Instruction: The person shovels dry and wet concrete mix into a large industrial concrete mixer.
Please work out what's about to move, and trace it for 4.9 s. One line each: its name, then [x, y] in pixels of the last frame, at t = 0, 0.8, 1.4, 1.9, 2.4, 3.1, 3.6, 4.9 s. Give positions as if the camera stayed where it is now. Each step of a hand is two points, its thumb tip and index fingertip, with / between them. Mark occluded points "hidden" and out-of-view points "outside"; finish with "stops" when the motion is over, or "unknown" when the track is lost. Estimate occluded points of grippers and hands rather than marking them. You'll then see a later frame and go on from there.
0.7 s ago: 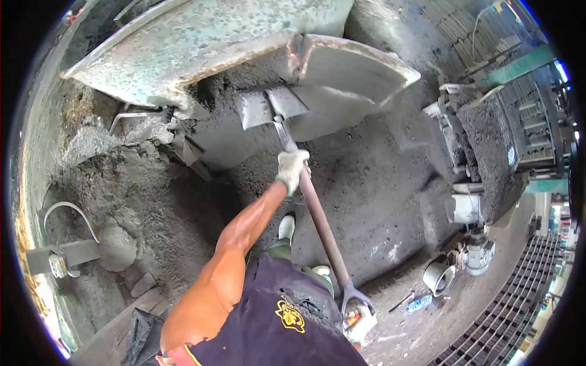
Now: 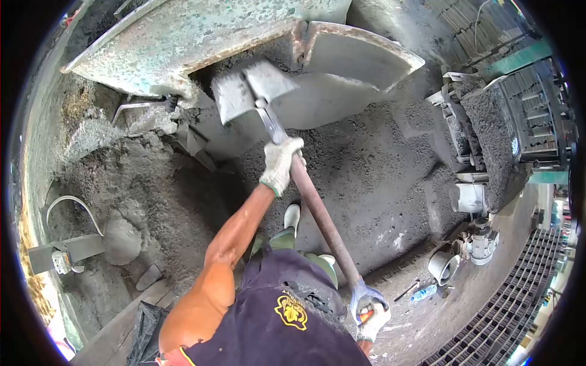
metal shovel with D-grip handle: [307, 189] [320, 197] [316, 226] [340, 247] [314, 214] [321, 244] [351, 223] [299, 242]
left hand: [298, 140]/[295, 143] [308, 141]/[306, 144] [308, 194]/[307, 198] [342, 233]/[340, 234] [312, 195]/[311, 196] [328, 230]/[326, 231] [346, 184]/[341, 182] [299, 227]/[298, 229]
right hand: [373, 303]/[376, 299] [379, 299]/[380, 297] [382, 305]/[387, 298] [379, 313]/[381, 315] [354, 267]/[355, 267] [373, 316]/[374, 314] [419, 304]/[416, 297] [357, 306]/[359, 305]

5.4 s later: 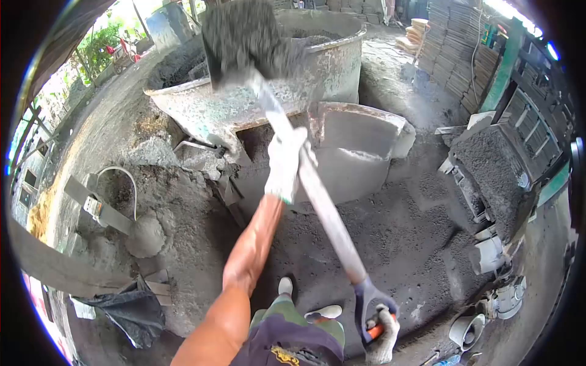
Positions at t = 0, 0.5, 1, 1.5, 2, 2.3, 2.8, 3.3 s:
metal shovel with D-grip handle: [307, 174] [344, 294] [341, 263] [328, 277] [338, 176] [347, 255] [352, 261] [344, 276]
left hand: [308, 145]/[305, 147] [351, 287]/[349, 289] [341, 252]/[339, 253] [332, 265]/[330, 267] [344, 152]/[344, 157] [363, 256]/[360, 256] [353, 253]/[352, 254] [347, 269]/[345, 270]
right hand: [384, 314]/[381, 310] outside [368, 309]/[370, 309] [366, 346]/[369, 345] [404, 300]/[403, 299] [394, 359]/[396, 358] [378, 305]/[379, 306] [374, 323]/[376, 323]

